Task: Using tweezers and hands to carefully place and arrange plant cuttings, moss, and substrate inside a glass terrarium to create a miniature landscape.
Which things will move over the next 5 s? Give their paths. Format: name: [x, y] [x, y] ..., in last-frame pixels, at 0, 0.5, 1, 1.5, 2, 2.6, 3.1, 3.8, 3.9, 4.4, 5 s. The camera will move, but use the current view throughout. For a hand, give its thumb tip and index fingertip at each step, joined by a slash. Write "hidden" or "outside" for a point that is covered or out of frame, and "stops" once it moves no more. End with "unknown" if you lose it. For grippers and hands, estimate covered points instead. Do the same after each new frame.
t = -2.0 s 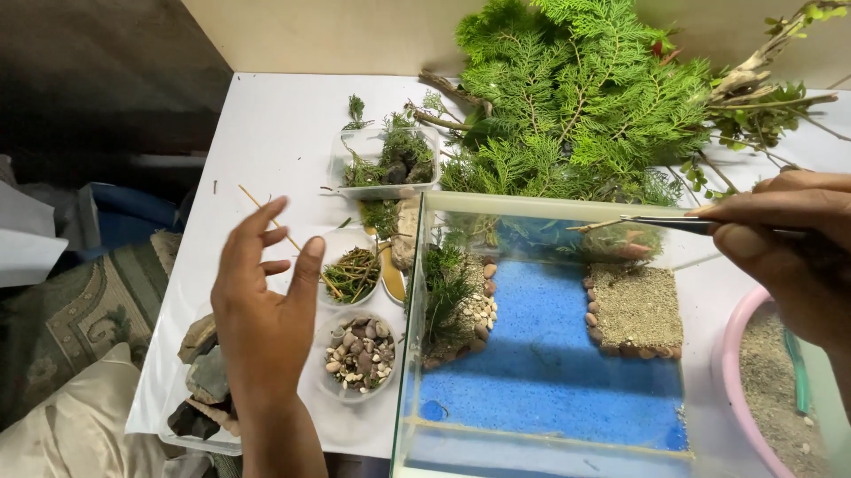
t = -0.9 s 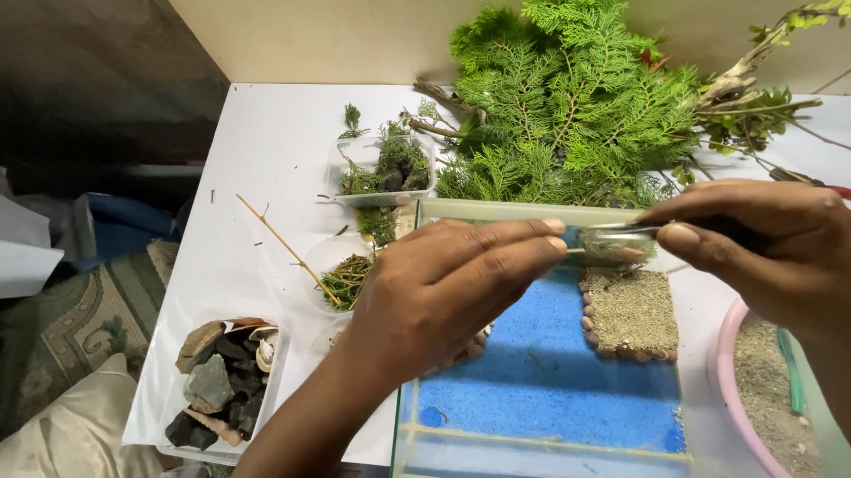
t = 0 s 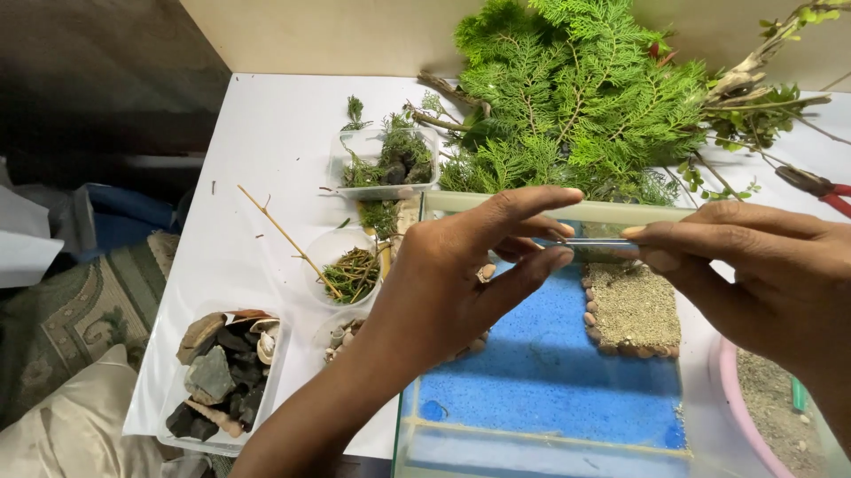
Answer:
metal tweezers: [617, 243] [627, 243] [631, 231] [626, 231] [628, 232] [612, 247] [614, 259] [634, 305] [648, 297] hidden hidden
short thin twig: [558, 242] [582, 233] [560, 219] [567, 233] [565, 232] [558, 250] hidden hidden hidden hidden hidden
left hand: [560, 261]/[573, 196] [577, 259]/[592, 225] [553, 241]/[558, 227] [561, 251]/[564, 241] [557, 252]/[559, 240] [568, 267]/[571, 241] [567, 273]/[572, 257] [586, 302]/[582, 272] [582, 291]/[580, 270] [554, 276]/[551, 264] [545, 268]/[543, 256]
right hand: [653, 250]/[634, 227] [659, 249]/[645, 223] [663, 238]/[647, 217] [665, 241]/[653, 215] [665, 240]/[654, 216] [642, 251]/[631, 232] [637, 271]/[627, 241] [703, 314]/[671, 307] [741, 313]/[677, 291] [692, 295]/[674, 300] [632, 279]/[636, 274]

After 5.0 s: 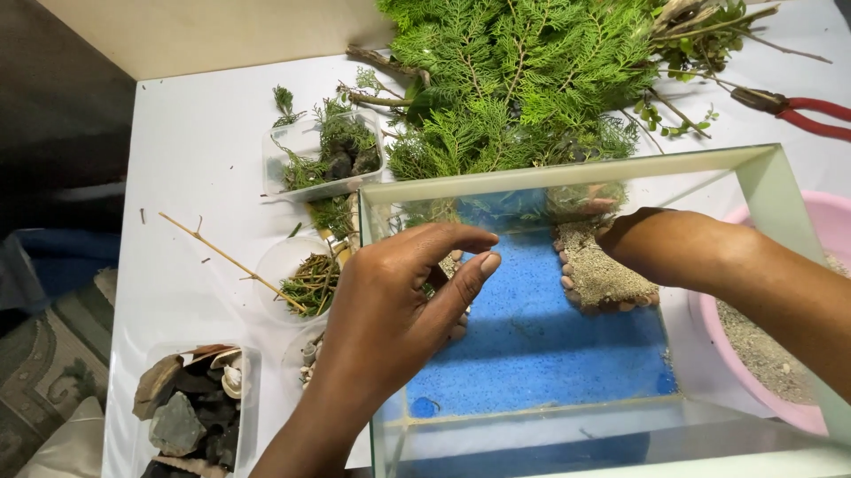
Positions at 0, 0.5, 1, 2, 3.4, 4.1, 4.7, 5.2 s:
metal tweezers: hidden hidden hidden hidden [611, 238] [606, 211] stops
left hand: [495, 262]/[494, 245] [498, 263]/[499, 247] [496, 266]/[498, 252] [495, 270]/[496, 254] [474, 258]/[486, 245] [285, 286]/[281, 266] [265, 291]/[244, 293] [256, 277]/[255, 297]
right hand: [600, 237]/[605, 229] [596, 233]/[590, 224] [602, 233]/[585, 226] [605, 231]/[566, 224] [629, 250]/[649, 246] [621, 228]/[604, 205] stops

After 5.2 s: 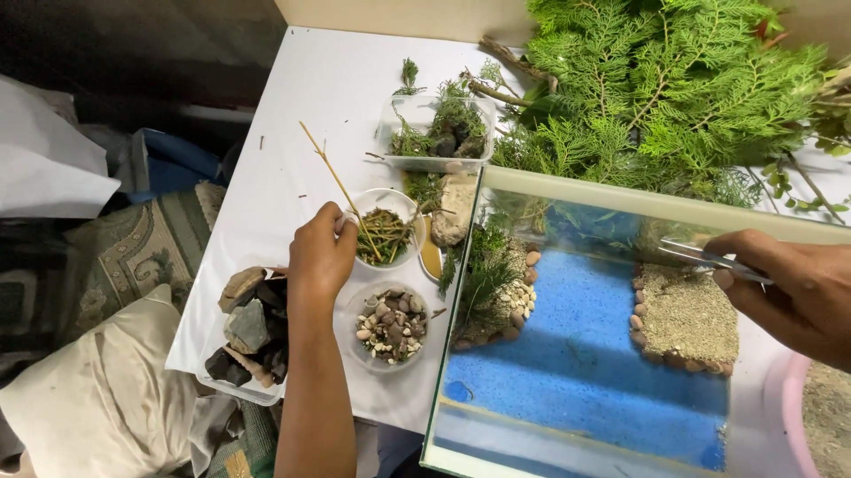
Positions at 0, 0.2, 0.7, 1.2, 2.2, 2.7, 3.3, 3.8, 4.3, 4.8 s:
metal tweezers: [713, 260] [717, 253] [702, 254] [511, 283] [482, 279] [485, 271] [487, 271] [582, 290] [740, 290] [763, 282]
round plastic cup of twigs: [382, 230] [365, 199] [387, 213] [400, 256] [425, 270] [434, 273] [444, 279] [431, 250] [406, 230] [420, 243]
short yellowish twig: hidden hidden hidden hidden hidden hidden hidden hidden [674, 288] [703, 277]
left hand: [346, 222]/[341, 239] [325, 208]/[315, 213] [339, 197]/[346, 165] [356, 217]/[359, 164] [377, 227]/[386, 171] [377, 229]/[392, 170] [378, 231]/[394, 169] [351, 219]/[365, 167] [350, 215]/[365, 209] [363, 232]/[352, 195]
right hand: [723, 276]/[707, 256] [730, 276]/[713, 249] [723, 279]/[703, 233] [536, 281]/[516, 268] [534, 274]/[501, 264] [549, 274]/[510, 262] [542, 277]/[508, 266] [622, 311]/[584, 279] [786, 310]/[749, 265] [798, 298]/[781, 268]

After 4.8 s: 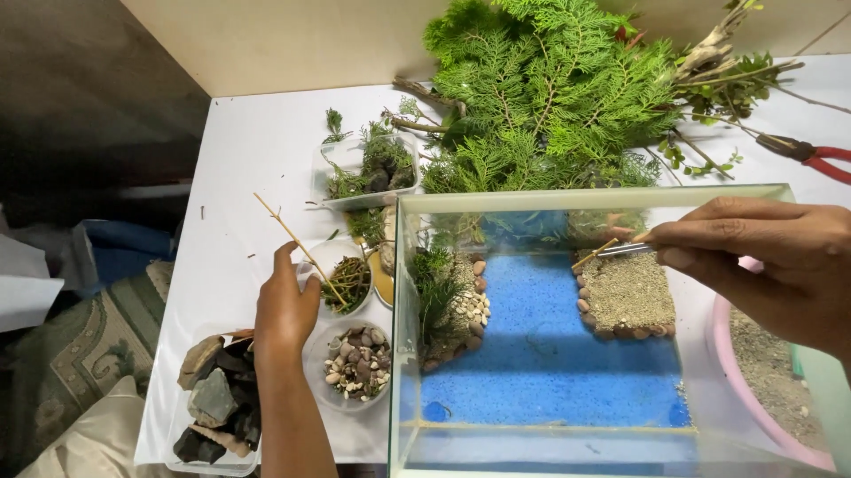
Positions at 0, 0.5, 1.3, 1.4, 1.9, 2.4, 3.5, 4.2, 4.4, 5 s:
metal tweezers: [638, 247] [679, 253] [685, 270] [687, 269] [700, 260] [696, 255] [659, 282] [643, 291] stops
short yellowish twig: [594, 254] [628, 258] [649, 267] [647, 265] [631, 255] [626, 253] [598, 277] [598, 287] [600, 288] hidden
left hand: [311, 277]/[295, 244] [328, 281]/[325, 256] [627, 291]/[606, 292] [625, 291]/[608, 292] [610, 278]/[606, 275] [604, 273]/[604, 271] [581, 290]/[559, 289] [581, 302]/[568, 293] stops
right hand: [666, 255]/[648, 232] [703, 263]/[682, 236] [707, 281]/[684, 255] [706, 278]/[687, 252] [712, 275]/[696, 246] [707, 269]/[687, 240] [685, 300]/[662, 263] [680, 309]/[649, 279] [678, 309]/[647, 279] [674, 305]/[654, 275]

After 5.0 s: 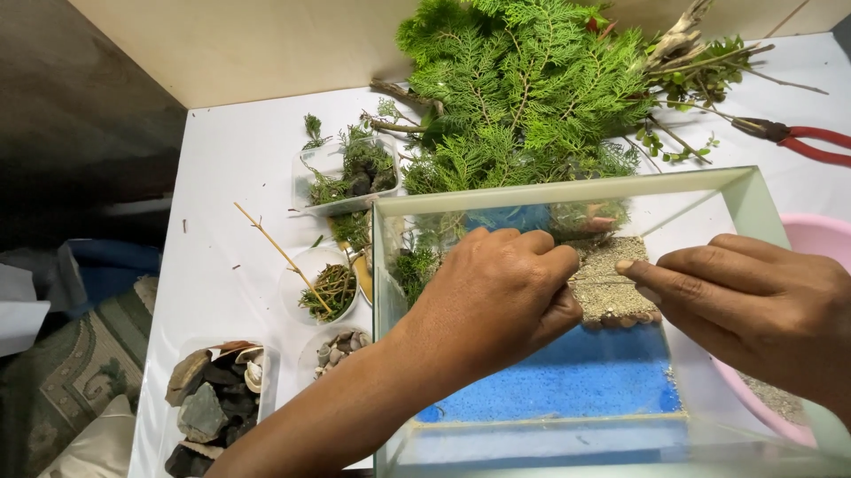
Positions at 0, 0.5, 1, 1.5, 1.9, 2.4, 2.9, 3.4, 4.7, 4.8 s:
metal tweezers: [621, 279] [634, 270] [650, 263] [690, 253] [688, 254] [682, 256] [674, 288] [656, 303] hidden hidden
short yellowish twig: hidden hidden [611, 253] [611, 252] [609, 254] [609, 257] [613, 304] [607, 311] hidden hidden
left hand: [564, 293]/[544, 290] [597, 284]/[579, 280] [604, 282]/[593, 271] [594, 275]/[584, 277] [591, 277]/[578, 281] [594, 282]/[585, 280] [582, 309]/[586, 279] [602, 316]/[603, 311] [540, 337]/[527, 322] [543, 338]/[527, 320]
right hand: [650, 294]/[629, 266] [660, 282]/[642, 258] [669, 274]/[647, 249] [719, 272]/[693, 233] [708, 271]/[688, 234] [711, 275]/[685, 238] [705, 300]/[678, 270] [686, 311]/[662, 285] [694, 316]/[680, 337] [683, 303]/[674, 324]

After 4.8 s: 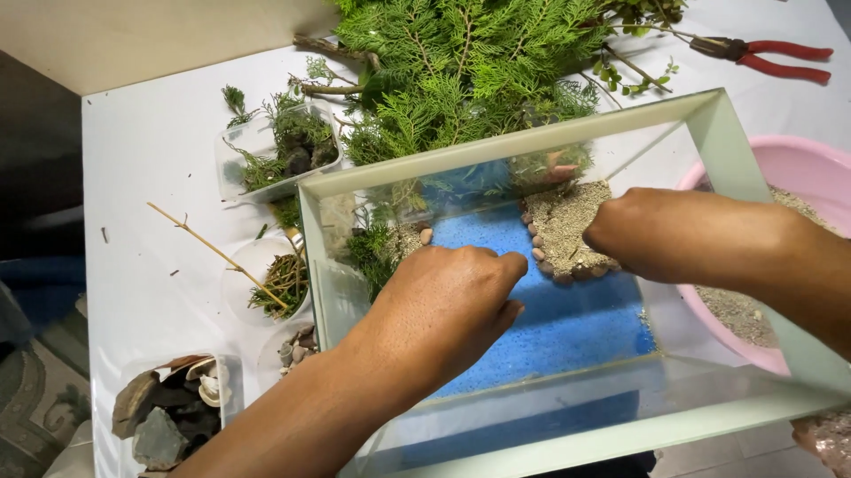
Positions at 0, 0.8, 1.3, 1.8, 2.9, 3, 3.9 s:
metal tweezers: hidden [677, 278] [675, 278] [674, 280] [671, 278] [671, 278] [615, 239]
right hand: [651, 246]/[644, 269] [629, 250]/[633, 263] [620, 250]/[621, 262] [614, 251]/[613, 261] [621, 252]/[619, 258] [622, 251]/[620, 257] [619, 255]/[633, 249]

